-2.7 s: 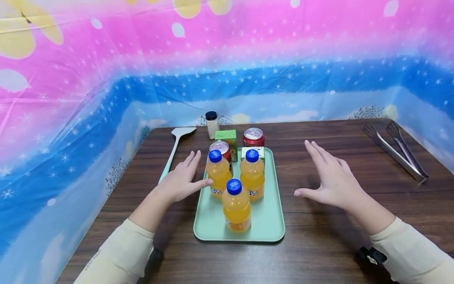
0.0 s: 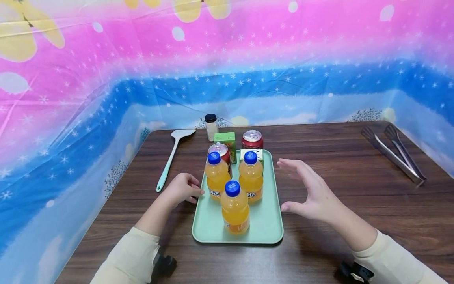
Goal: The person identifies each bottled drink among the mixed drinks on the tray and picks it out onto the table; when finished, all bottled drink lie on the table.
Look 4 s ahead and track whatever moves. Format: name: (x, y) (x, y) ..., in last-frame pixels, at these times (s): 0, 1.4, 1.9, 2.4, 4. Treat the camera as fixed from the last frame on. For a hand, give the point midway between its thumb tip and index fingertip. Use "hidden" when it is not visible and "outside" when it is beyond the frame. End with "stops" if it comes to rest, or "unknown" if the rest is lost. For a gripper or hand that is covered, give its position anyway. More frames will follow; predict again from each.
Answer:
right hand: (272, 182) (263, 184) (259, 184) (255, 186) (240, 196)

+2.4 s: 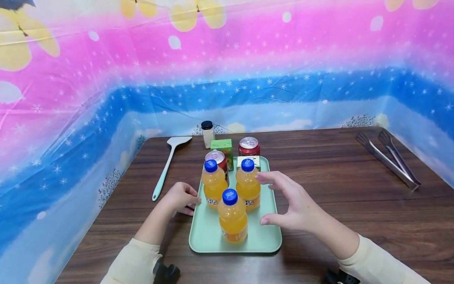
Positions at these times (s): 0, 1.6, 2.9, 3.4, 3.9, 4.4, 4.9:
right hand: (252, 194) (238, 204) (225, 208) stops

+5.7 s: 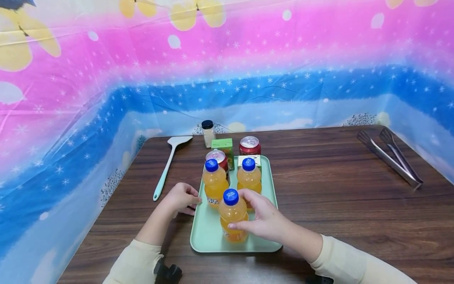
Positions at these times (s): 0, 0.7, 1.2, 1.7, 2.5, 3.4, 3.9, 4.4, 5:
orange soda bottle with blue cap: (234, 218) (235, 216) (237, 213) (241, 208) (251, 197) (263, 188) (267, 183) (269, 180) (274, 174)
right hand: (224, 207) (226, 204) (228, 202) (233, 196) (242, 186) (253, 177) (257, 173) (259, 169) (264, 164)

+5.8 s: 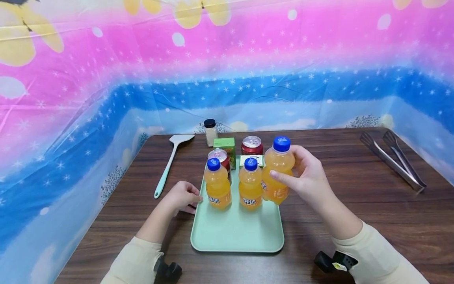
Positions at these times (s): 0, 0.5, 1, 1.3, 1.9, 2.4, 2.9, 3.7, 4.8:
orange soda bottle with blue cap: (278, 172) (282, 168) (284, 165) (285, 165) (285, 162) (288, 160) (288, 159) (290, 156) (292, 155)
right hand: (268, 161) (273, 157) (275, 155) (276, 154) (277, 152) (279, 150) (279, 149) (282, 145) (284, 145)

